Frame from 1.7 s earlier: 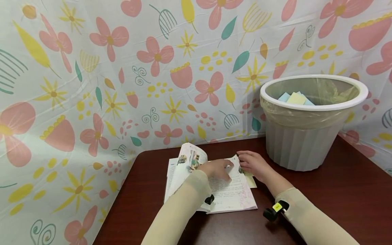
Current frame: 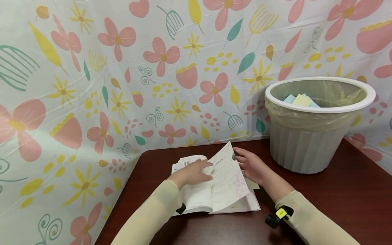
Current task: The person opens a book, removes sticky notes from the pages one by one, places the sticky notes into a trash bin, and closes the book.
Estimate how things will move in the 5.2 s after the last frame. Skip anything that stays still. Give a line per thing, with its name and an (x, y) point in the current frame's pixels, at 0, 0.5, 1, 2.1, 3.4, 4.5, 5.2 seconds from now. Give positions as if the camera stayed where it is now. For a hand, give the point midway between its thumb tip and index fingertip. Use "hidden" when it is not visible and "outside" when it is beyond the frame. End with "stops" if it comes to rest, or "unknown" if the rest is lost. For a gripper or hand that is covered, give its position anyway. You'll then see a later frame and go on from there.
left hand: (219, 170) (206, 174) (196, 177) (181, 179) (187, 178) (199, 174) (207, 175)
right hand: (241, 148) (225, 158) (210, 176) (205, 198) (203, 208) (209, 201) (214, 193)

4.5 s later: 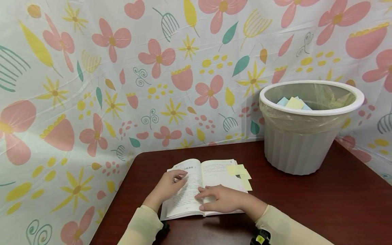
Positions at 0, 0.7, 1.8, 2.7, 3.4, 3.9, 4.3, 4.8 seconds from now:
left hand: (194, 176) (203, 176) (214, 159) (233, 161) (236, 174) stops
right hand: (204, 203) (209, 195) (237, 170) (244, 167) (245, 167) (245, 169) (245, 168) (246, 166)

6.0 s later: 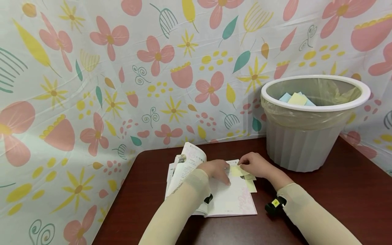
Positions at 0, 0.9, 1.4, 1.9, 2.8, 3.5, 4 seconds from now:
yellow sticky note: (237, 171) (237, 172) (237, 173) (237, 174) (239, 174) (238, 169) (243, 148)
right hand: (246, 166) (247, 168) (248, 169) (247, 170) (247, 166) (244, 160) (249, 138)

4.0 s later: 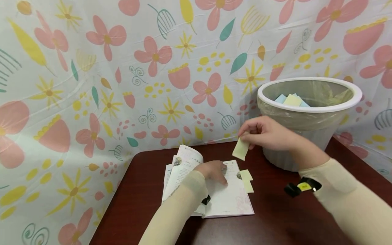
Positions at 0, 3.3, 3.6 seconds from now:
yellow sticky note: (241, 148) (292, 102) (292, 102)
right hand: (247, 138) (296, 65) unknown

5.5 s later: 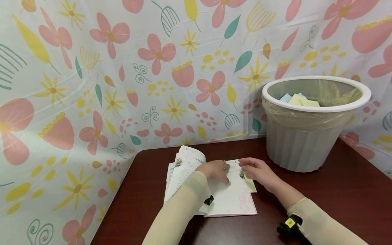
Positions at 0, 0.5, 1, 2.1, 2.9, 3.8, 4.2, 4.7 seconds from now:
left hand: (237, 175) (237, 175) (237, 175) (237, 174) (236, 164) (215, 178) (200, 179) (193, 179)
right hand: (247, 163) (248, 163) (249, 161) (245, 167) (247, 165) (245, 160) (244, 159) (239, 156)

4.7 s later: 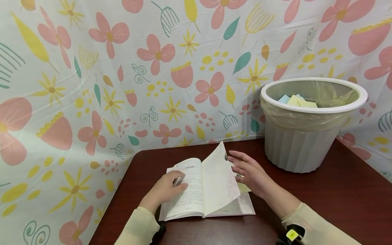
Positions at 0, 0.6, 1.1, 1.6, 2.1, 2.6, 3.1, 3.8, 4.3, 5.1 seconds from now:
left hand: (192, 179) (192, 180) (192, 181) (191, 182) (185, 182) (180, 183) (176, 183) (175, 183) (180, 183) (193, 181)
right hand: (238, 157) (221, 153) (214, 158) (207, 165) (200, 178) (197, 190) (197, 200) (198, 205) (198, 204) (214, 193)

